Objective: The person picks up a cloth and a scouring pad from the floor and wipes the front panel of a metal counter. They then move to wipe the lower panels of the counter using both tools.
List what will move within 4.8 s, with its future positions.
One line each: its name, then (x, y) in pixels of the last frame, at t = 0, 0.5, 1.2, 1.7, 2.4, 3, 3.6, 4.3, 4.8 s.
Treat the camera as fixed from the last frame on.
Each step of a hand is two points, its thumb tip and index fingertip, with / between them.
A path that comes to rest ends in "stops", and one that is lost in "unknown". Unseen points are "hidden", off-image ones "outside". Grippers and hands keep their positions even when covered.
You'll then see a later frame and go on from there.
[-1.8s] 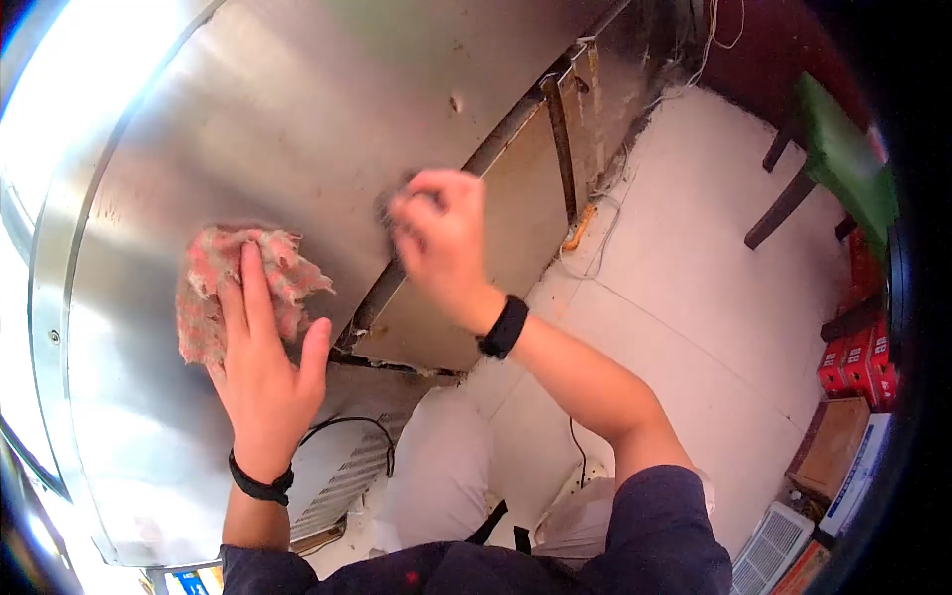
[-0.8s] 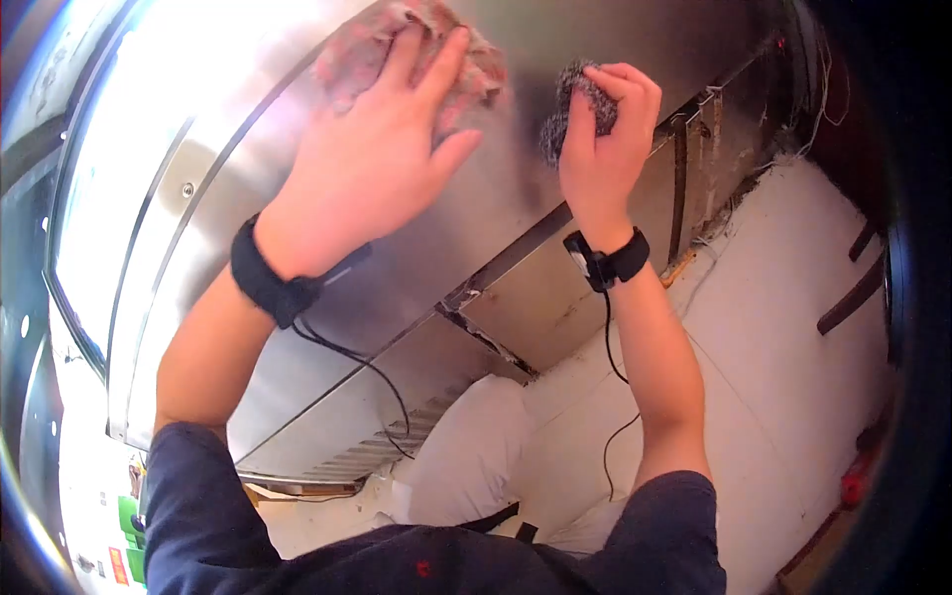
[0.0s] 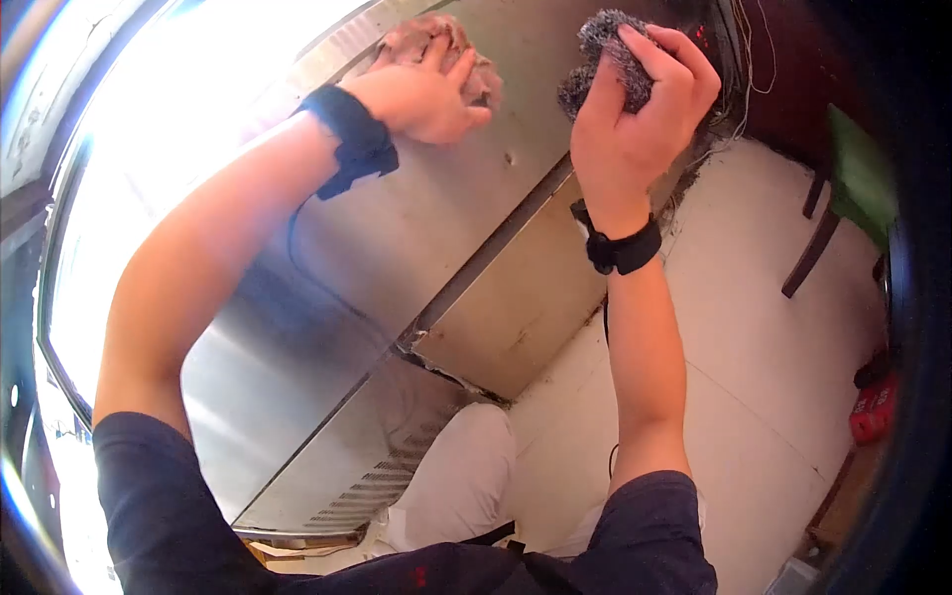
pink frayed cloth: (434, 57) (401, 81) (451, 243) (458, 234) (447, 169) (418, 214) (375, 337) (403, 315) (417, 301)
steel wool scouring pad: (610, 67) (567, 84) (574, 117) (562, 121) (611, 93) (488, 148) (474, 154) (527, 126) (533, 129)
left hand: (461, 129)/(469, 72) (443, 145)/(443, 71) (482, 294)/(484, 235) (493, 286)/(490, 229) (477, 216)/(475, 148) (433, 257)/(447, 203) (406, 360)/(390, 314) (434, 344)/(412, 295) (448, 331)/(425, 281)
right hand: (607, 50)/(623, 28) (572, 66)/(578, 48) (598, 76)/(602, 62) (575, 83)/(580, 68) (627, 63)/(638, 51) (484, 140)/(483, 123) (475, 133)/(476, 114) (527, 106)/(532, 92) (520, 118)/(525, 113)

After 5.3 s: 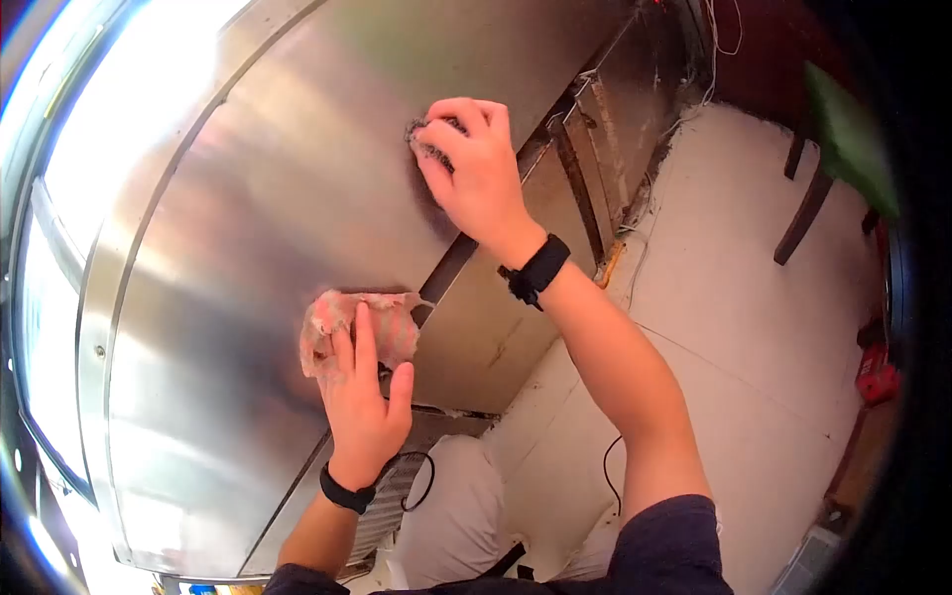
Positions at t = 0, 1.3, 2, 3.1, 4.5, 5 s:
pink frayed cloth: (359, 329) (471, 99) (367, 279) (430, 69) outside outside
steel wool scouring pad: (437, 141) (610, 94) (696, 183) hidden outside outside
left hand: (404, 364)/(361, 304) (474, 148)/(493, 105) (355, 319)/(395, 272) (419, 102)/(459, 55) outside outside
right hand: (442, 132)/(443, 122) (592, 89)/(599, 78) (687, 158)/(692, 153) unknown

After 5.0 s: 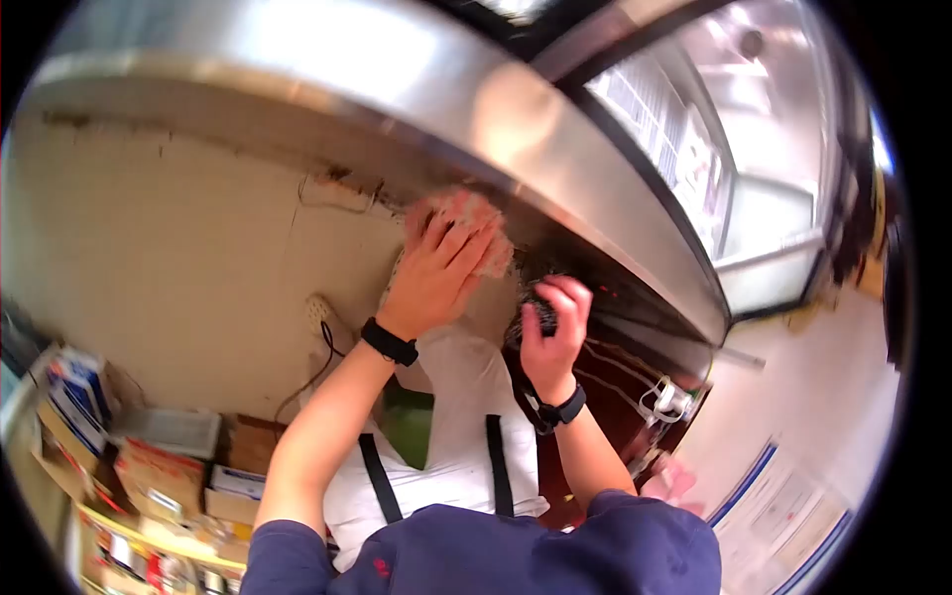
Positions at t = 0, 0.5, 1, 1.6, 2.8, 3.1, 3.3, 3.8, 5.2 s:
pink frayed cloth: (461, 231) (315, 288) (270, 333) (189, 314) (353, 229) (357, 249) (350, 245) (340, 240) (376, 202)
steel wool scouring pad: (538, 312) (503, 307) (324, 347) (372, 295) (442, 214) (475, 250) (407, 210) (405, 196) (466, 223)
left hand: (466, 267)/(484, 220) (322, 314)/(300, 283) (275, 353)/(252, 323) (192, 322)/(180, 306) (382, 254)/(373, 226) (381, 274)/(372, 250) (376, 266)/(360, 245) (371, 255)/(357, 232) (399, 219)/(395, 201)
right hand: (525, 304)/(538, 288) (495, 301)/(505, 291) (321, 348)/(306, 344) (361, 295)/(352, 287) (419, 220)/(409, 221) (458, 235)/(450, 244) (387, 229)/(372, 219) (397, 221)/(377, 210) (449, 237)/(434, 226)

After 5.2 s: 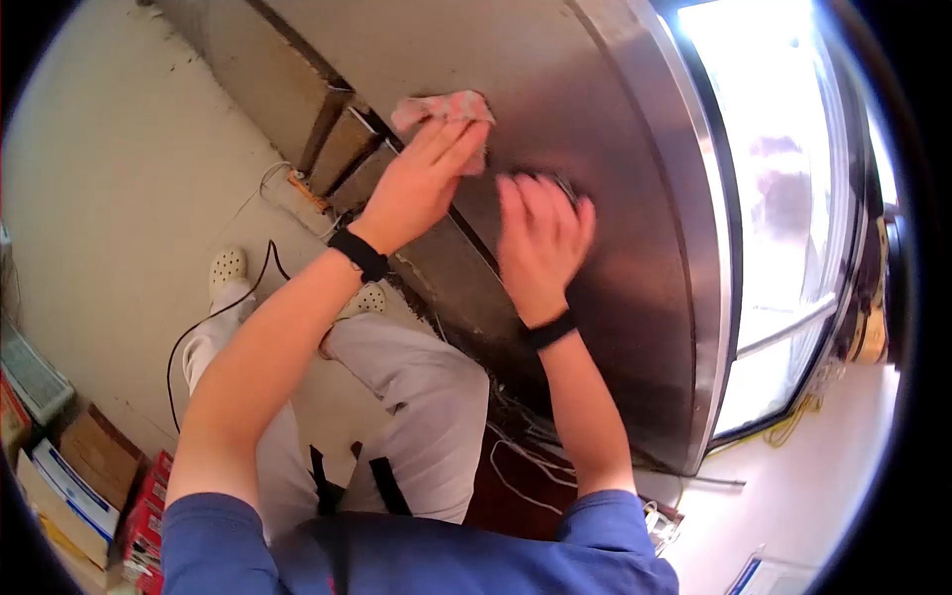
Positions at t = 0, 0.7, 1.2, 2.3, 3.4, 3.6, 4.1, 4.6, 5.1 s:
pink frayed cloth: (449, 122) (453, 107) (424, 108) (401, 93) (406, 98) (400, 96) (394, 88) (390, 84) (391, 95)
steel wool scouring pad: (547, 190) (543, 108) (510, 162) outside outside (514, 9) (559, 53) (561, 55) (594, 83)
left hand: (454, 169)/(484, 120) (475, 187)/(512, 137) (430, 157)/(456, 107) (413, 144)/(419, 78) (415, 153)/(431, 90) (410, 153)/(423, 86) (403, 137)/(418, 78) (400, 128)/(407, 66) (396, 139)/(408, 79)
right hand: (512, 211)/(506, 181) (526, 124)/(523, 95) (479, 193)/(469, 165) (485, 37)/(469, 9) (482, 25)/outside (472, 50)/(461, 20) (502, 87)/(496, 43) (502, 86)/(495, 49) (557, 99)/(544, 57)

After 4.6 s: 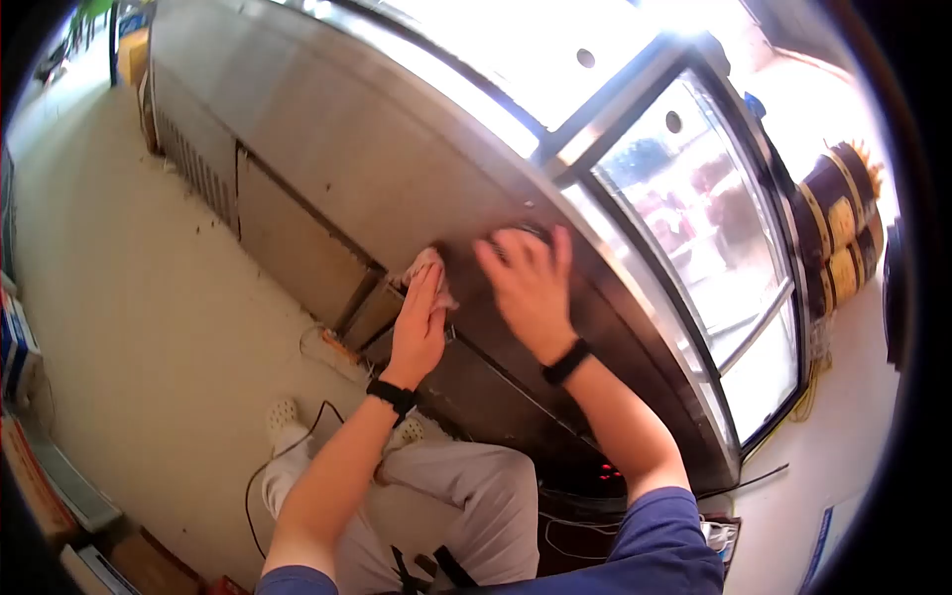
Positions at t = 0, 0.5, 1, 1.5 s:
steel wool scouring pad: (524, 242) (545, 256) (558, 258) (575, 285)
right hand: (495, 271)/(488, 250) (527, 270)/(515, 249) (538, 270)/(524, 244) (558, 294)/(552, 272)

